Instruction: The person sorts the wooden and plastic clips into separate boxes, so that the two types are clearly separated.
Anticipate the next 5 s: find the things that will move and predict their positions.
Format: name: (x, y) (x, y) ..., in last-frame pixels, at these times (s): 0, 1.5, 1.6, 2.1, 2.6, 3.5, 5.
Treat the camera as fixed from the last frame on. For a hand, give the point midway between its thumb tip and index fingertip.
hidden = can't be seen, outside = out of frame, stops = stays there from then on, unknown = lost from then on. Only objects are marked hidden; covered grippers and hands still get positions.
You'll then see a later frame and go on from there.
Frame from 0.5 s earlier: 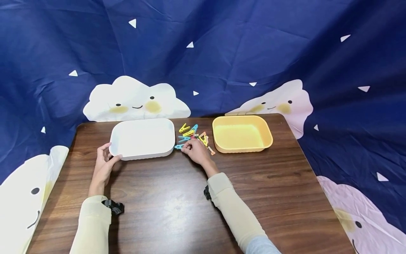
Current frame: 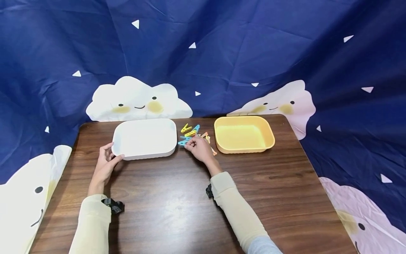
blue plastic clip: (183, 143) (172, 136) (171, 136) (161, 134) (148, 138) (150, 146) (150, 147)
right hand: (191, 146) (181, 138) (179, 138) (170, 137) (158, 140) (154, 142) (161, 135)

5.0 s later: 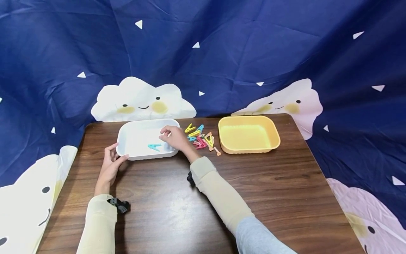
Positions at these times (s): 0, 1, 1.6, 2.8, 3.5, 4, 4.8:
blue plastic clip: (192, 139) (192, 139) (192, 139) (187, 138) (186, 135) (186, 133) (175, 134)
right hand: (165, 135) (184, 131) (192, 136) (193, 138) (191, 135) (191, 133) (180, 135)

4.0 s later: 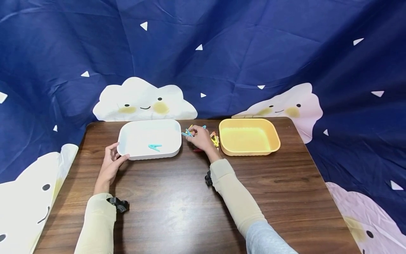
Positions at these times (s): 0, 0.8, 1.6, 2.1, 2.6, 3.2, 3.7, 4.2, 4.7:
blue plastic clip: (187, 133) (176, 135) (165, 137) (159, 142) (157, 146) stops
right hand: (192, 134) (181, 135) (170, 138) (164, 142) (163, 143) (162, 141) (169, 136) (178, 134) (185, 133)

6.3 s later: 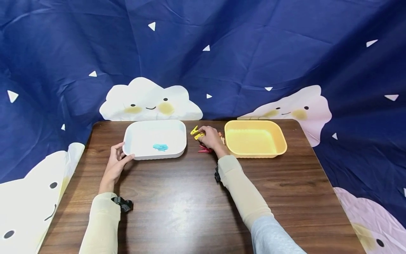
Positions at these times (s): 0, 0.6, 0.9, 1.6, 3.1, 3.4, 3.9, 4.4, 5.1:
yellow plastic clip: (199, 135) (199, 136) (198, 137) (196, 137) (192, 134) (191, 134) (186, 134) (180, 137) (169, 140)
right hand: (204, 134) (203, 135) (203, 136) (200, 136) (196, 133) (194, 133) (189, 133) (183, 136) (174, 138)

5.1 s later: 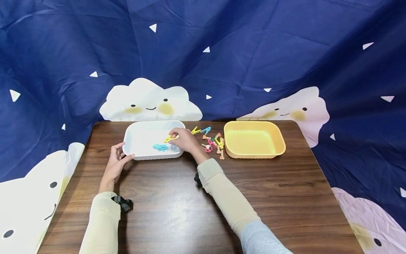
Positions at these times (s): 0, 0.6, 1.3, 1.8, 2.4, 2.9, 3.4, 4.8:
yellow plastic clip: (170, 139) (163, 143) (170, 149) stops
right hand: (174, 139) (167, 144) (165, 144) (165, 141) (170, 136) (178, 132) (187, 131) (198, 130)

